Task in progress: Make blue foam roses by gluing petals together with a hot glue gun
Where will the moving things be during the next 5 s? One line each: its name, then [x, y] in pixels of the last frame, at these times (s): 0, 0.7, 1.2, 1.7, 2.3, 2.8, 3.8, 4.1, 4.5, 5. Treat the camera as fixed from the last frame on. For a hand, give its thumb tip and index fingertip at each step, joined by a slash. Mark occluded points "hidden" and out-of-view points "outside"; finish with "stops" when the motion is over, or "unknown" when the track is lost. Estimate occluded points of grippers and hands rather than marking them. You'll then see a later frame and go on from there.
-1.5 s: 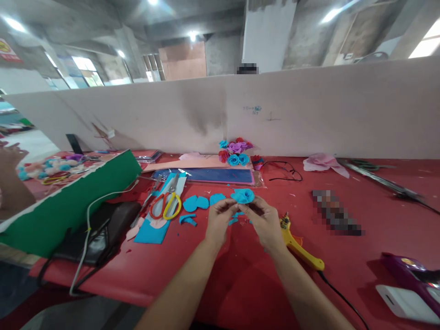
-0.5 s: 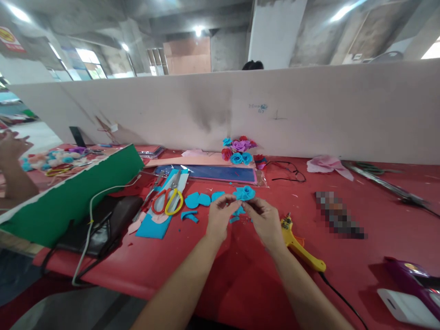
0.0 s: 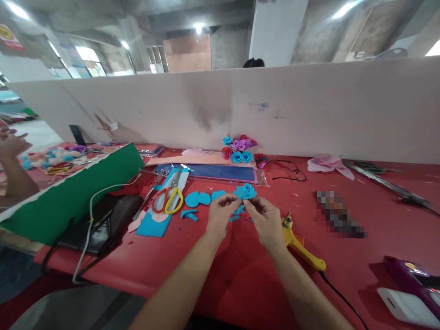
blue foam rose: [245, 192] [245, 193] [246, 192] [247, 191] [243, 192] [250, 209] [245, 195] stops
left hand: [242, 200]/[239, 200] [239, 199]/[238, 198] [239, 202]/[244, 198] [243, 210]/[248, 200] [243, 202]/[244, 200] [246, 209]/[247, 211] [242, 204]/[242, 203] [240, 202]/[241, 200] [243, 204]/[243, 201] [245, 204]/[243, 202]
right hand: [244, 202]/[242, 200] [244, 202]/[243, 201] [245, 202]/[242, 199] [246, 203]/[240, 200] [245, 206]/[241, 201] [252, 199]/[250, 208] [252, 203]/[252, 204] [251, 201]/[252, 205] [248, 202]/[250, 206] [242, 204]/[241, 199]

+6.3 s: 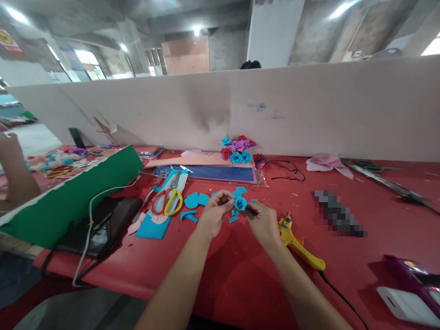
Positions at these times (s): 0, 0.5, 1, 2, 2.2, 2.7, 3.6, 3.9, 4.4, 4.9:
blue foam rose: [240, 204] [243, 200] [241, 201] [241, 193] [242, 192] [241, 193] [241, 194] [241, 194] [239, 195] [245, 206]
left hand: [237, 200]/[232, 199] [245, 209]/[244, 202] [244, 207]/[246, 202] unknown
right hand: [242, 208]/[236, 209] [246, 208]/[238, 206] [244, 208]/[239, 204] [239, 206]/[235, 204] [239, 206]/[236, 206] [237, 206]/[236, 209] [245, 202]/[245, 202] [243, 204]/[242, 204] [246, 207]/[239, 205] [260, 200]/[256, 200]

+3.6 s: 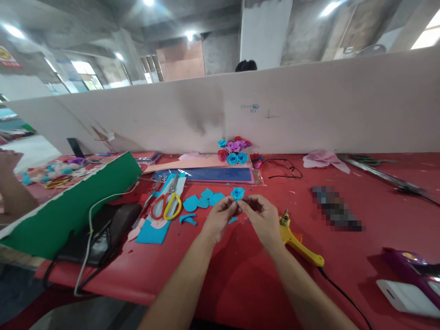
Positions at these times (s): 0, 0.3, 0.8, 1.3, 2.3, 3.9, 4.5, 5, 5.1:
blue foam rose: [237, 194] [238, 195] [235, 195] [242, 206] [241, 200] stops
right hand: [241, 202]/[242, 202] [239, 205]/[239, 204] [242, 207]/[236, 206] [256, 200]/[251, 199] [253, 200]/[252, 208] [247, 202]/[247, 207] [244, 204]/[242, 205] stops

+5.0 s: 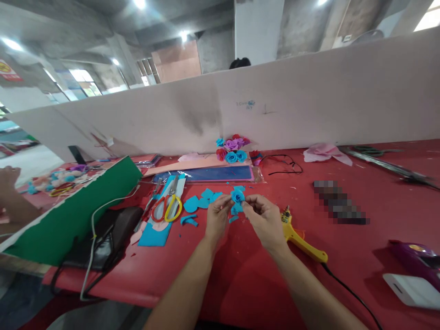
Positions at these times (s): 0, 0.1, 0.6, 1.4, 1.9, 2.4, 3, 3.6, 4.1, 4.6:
blue foam rose: [238, 196] [238, 196] [234, 194] [237, 196] [237, 198] [230, 194] [235, 193] [238, 199] [236, 196] [195, 193]
left hand: [238, 201]/[238, 201] [238, 201]/[239, 202] [235, 200]/[237, 202] [237, 203]/[239, 202] [235, 201]/[238, 199] [232, 199]/[236, 199] [239, 202]/[242, 203] [239, 204]/[243, 209] [240, 204]/[243, 206] [201, 208]/[200, 202]
right hand: [243, 202]/[242, 205] [242, 202]/[242, 206] [238, 208]/[241, 205] [239, 211]/[236, 205] [249, 211]/[244, 206] [235, 207]/[231, 203] [237, 208]/[229, 205] [240, 209]/[235, 214] [237, 208]/[233, 211] [232, 211]/[229, 211]

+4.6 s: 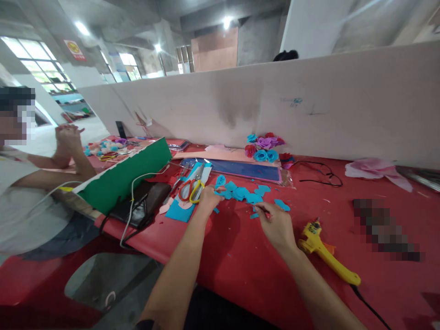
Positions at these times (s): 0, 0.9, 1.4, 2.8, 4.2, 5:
blue foam rose: [221, 182] [236, 184] [243, 192] [260, 202] [260, 202] [263, 191]
yellow hot glue gun: [326, 254] [326, 254] [316, 242] [300, 251] [318, 234] [332, 247]
blue foam petal: [226, 194] [256, 201] [262, 215] [266, 232] [270, 231] [260, 204]
left hand: [224, 197]/[224, 191] [257, 190]/[252, 197] [259, 211]/[254, 209] [264, 229]/[262, 225] [267, 224]/[264, 223] [258, 203]/[267, 189]
right hand: [257, 207]/[253, 206] [261, 202]/[258, 205] [307, 235]/[300, 222] [295, 258]/[310, 284] [313, 245]/[317, 238] [268, 208]/[259, 204]

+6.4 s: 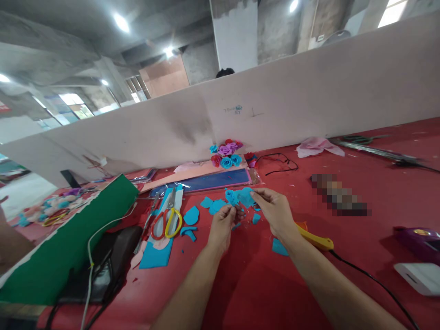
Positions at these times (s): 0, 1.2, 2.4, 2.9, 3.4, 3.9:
blue foam rose: [232, 198] [237, 199] [238, 199] [235, 201] [230, 210] [233, 209]
right hand: [251, 192]/[249, 193] [246, 197]/[242, 196] [245, 197]/[239, 200] [250, 197]/[241, 195] [236, 211]/[230, 208] [234, 215]/[229, 209]

